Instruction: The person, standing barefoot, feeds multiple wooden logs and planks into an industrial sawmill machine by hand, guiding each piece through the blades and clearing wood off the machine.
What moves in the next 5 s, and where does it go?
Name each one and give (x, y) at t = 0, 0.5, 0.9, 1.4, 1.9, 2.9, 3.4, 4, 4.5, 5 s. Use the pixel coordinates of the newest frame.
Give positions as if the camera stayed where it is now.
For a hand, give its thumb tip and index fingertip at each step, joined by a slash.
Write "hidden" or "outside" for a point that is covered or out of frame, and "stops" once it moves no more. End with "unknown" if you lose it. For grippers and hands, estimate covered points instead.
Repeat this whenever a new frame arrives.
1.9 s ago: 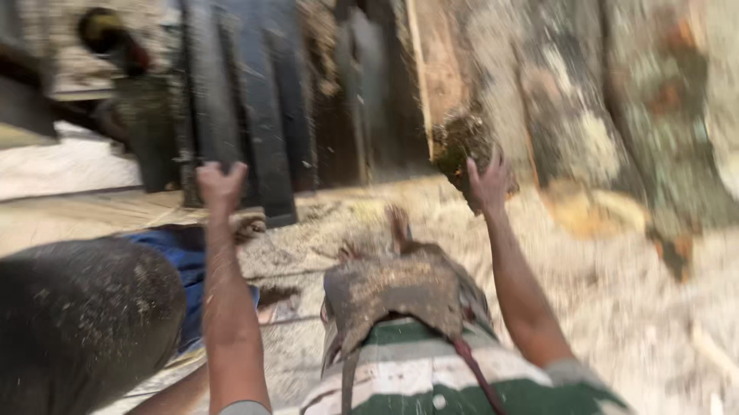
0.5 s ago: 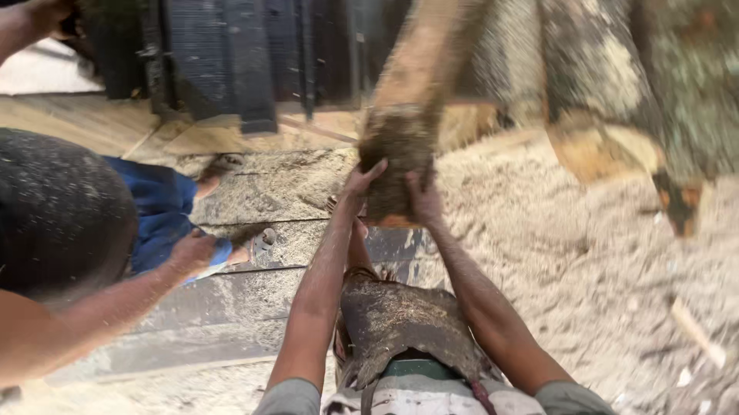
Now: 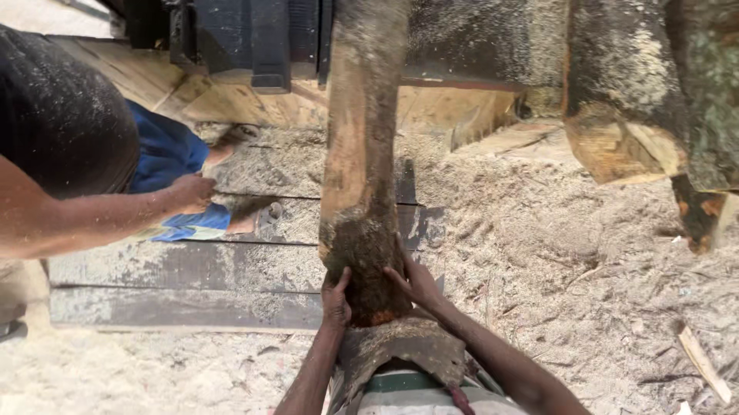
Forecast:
partly debarked brown log: (365, 150) (361, 84) outside outside outside hidden hidden hidden hidden hidden
dark log with pale lichen patch and yellow cut end: (624, 75) (624, 75) (624, 75) (624, 75) (624, 75) (624, 75) (568, 84) (548, 33) (428, 77) (436, 74)
left hand: (351, 268)/(345, 256) (354, 180)/(328, 180) (383, 109)/(355, 42) (396, 4)/outside (342, 157)/(331, 167) (337, 162)/(325, 174) (498, 117)/(481, 122) (540, 86)/(539, 94) (380, 145)/(387, 145) (429, 220)/(434, 214)
right hand: (388, 270)/(404, 234) (389, 179)/(401, 147) (385, 81)/(403, 37) outside outside (557, 155)/(550, 174) (681, 155)/(632, 155) (640, 130)/(595, 132) (484, 185)/(479, 184) (527, 190)/(522, 176)

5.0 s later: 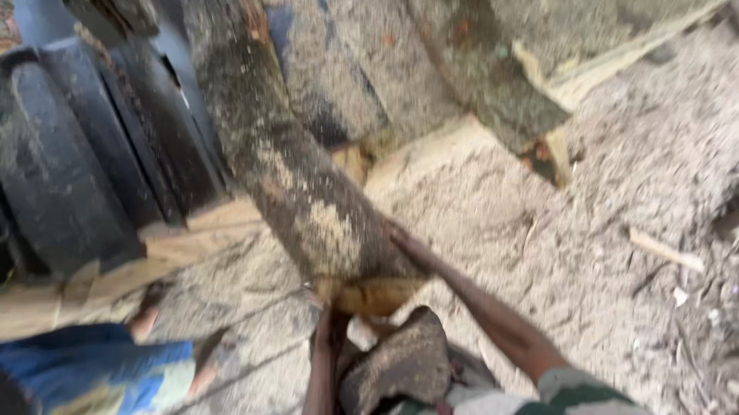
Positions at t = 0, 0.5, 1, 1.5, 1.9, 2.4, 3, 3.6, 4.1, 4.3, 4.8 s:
dark log with pale lichen patch and yellow cut end: (289, 167) (301, 248) (311, 320) (271, 255) (230, 180) (176, 104) (171, 47) outside outside outside (251, 84)
left hand: (333, 301)/(340, 289) (346, 365)/(334, 357) outside (331, 366)/(325, 360) (286, 291)/(286, 292) (250, 203)/(199, 192) (218, 117)/(164, 113) (238, 172)/(212, 164) (252, 233)/(244, 242) (264, 253)/(253, 263) (246, 241)/(243, 246)
right hand: (391, 235)/(389, 219) (403, 306)/(400, 283) (418, 379)/(415, 344) (370, 325)/(374, 289) (320, 240)/(333, 216) (266, 172)/(279, 135) (215, 70)/(231, 42) outside (328, 64)/(362, 43) (340, 52)/(362, 19) (274, 95)/(292, 72)

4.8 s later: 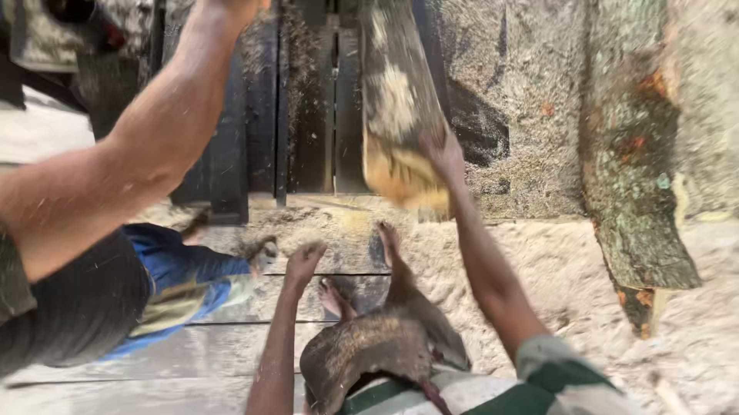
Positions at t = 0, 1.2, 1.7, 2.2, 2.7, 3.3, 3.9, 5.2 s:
dark log with pale lichen patch and yellow cut end: (401, 104) (324, 321) (322, 268) (308, 185) (324, 97) (330, 72) (349, 16) (349, 16)
left hand: (324, 242)/(317, 241) outside (271, 371)/(292, 384) (298, 308)/(259, 264) (304, 173)/(282, 128) (322, 127)/(294, 106) (308, 250)/(300, 248) (434, 269)/(422, 271)
right hand: (425, 137)/(448, 119) outside/(361, 400) (360, 349)/(363, 345) (340, 290)/(365, 250) (349, 171)/(372, 130) (378, 73)/(376, 64) outside (550, 281)/(550, 293)

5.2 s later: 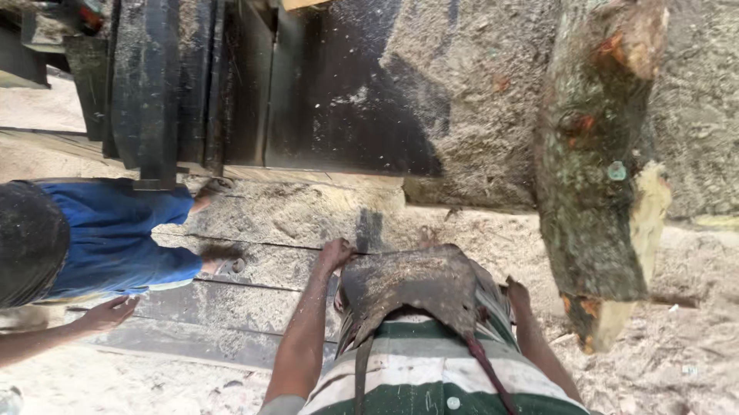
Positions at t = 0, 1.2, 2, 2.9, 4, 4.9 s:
dark log with pale lichen patch and yellow cut end: outside outside outside (328, 61) (252, 136) (281, 54)
dark metal saw guide fence: (159, 92) (159, 92) (168, 107) (224, 96) stops
left hand: (358, 248)/(350, 249) (309, 192)/(298, 192) (167, 175)/(159, 165) (218, 212)/(217, 223) (223, 225)/(221, 208) (238, 56)/(244, 44)
right hand: (489, 274)/(495, 288) (433, 133)/(408, 119) (222, 138)/(237, 129) (249, 93)/(267, 89) (199, 194)/(239, 147) (284, 81)/(289, 53)

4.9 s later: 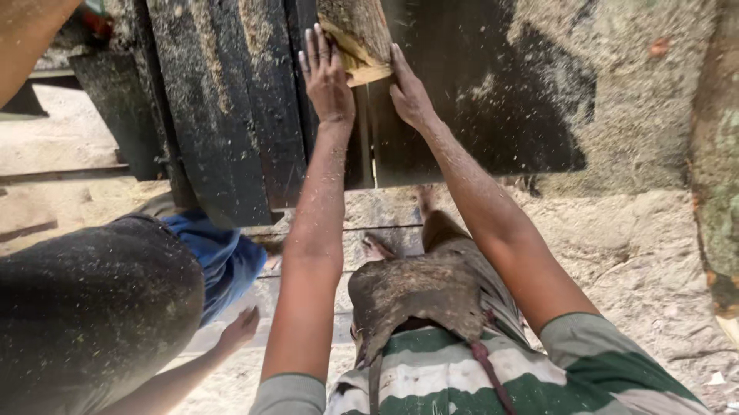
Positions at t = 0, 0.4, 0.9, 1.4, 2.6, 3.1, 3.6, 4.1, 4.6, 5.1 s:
dark log with pale lichen patch and yellow cut end: (356, 35) (360, 26) (365, 7) hidden hidden hidden hidden hidden hidden hidden
crooked greenish log with orange knots: (718, 150) (718, 150) (718, 150) (718, 150) (718, 150) (718, 150) outside (675, 123) (507, 149) (514, 149)
left hand: (328, 58)/(335, 42) (338, 114)/(331, 88) (392, 358)/(382, 358) (398, 336)/(392, 336) (602, 245)/(576, 231) (710, 265)/(677, 248) outside/(723, 235) (634, 274)/(605, 257) (458, 295)/(426, 269) (492, 297)/(451, 272)
right hand: (394, 85)/(399, 46) (394, 47)/(386, 32) (396, 0)/outside (533, 84)/(539, 45) outside outside outside (653, 292)/(648, 264) (478, 298)/(477, 279) (498, 303)/(524, 266)

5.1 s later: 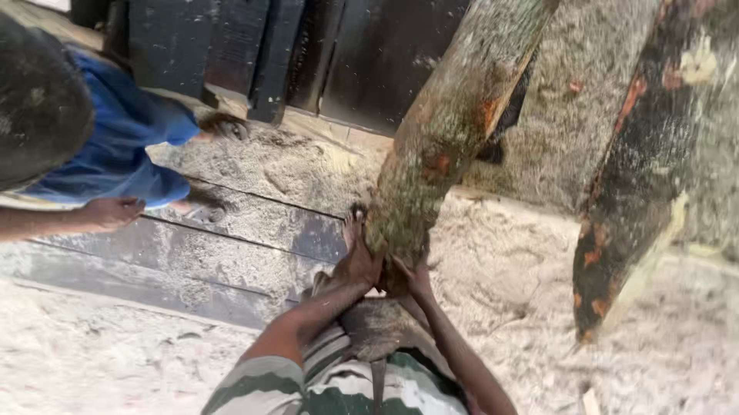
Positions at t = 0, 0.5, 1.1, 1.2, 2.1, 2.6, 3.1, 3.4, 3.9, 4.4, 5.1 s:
crooked greenish log with orange knots: (450, 133) (450, 136) (465, 90) (463, 81) (447, 128) (451, 132) (372, 185) (329, 277) (274, 393) (286, 341) (318, 220)
dark metal saw guide fence: (277, 60) (277, 60) (277, 60) (306, 36) (219, 10) (208, 1) stops
left hand: (393, 249)/(363, 222) (329, 165)/(285, 134) (311, 114)/(269, 80) (314, 145)/(289, 128) (208, 105)/(166, 81) (343, 248)/(340, 243) (298, 307)/(300, 286) (277, 411)/(280, 389) outside outside (283, 346)/(277, 330)
right hand: (398, 265)/(431, 239) (429, 277)/(461, 240) (437, 278)/(465, 252) (436, 275)/(463, 249) (416, 269)/(447, 244) (430, 274)/(454, 257) (319, 307)/(355, 288) (301, 395)/(337, 363) outside outside (291, 342)/(322, 312)

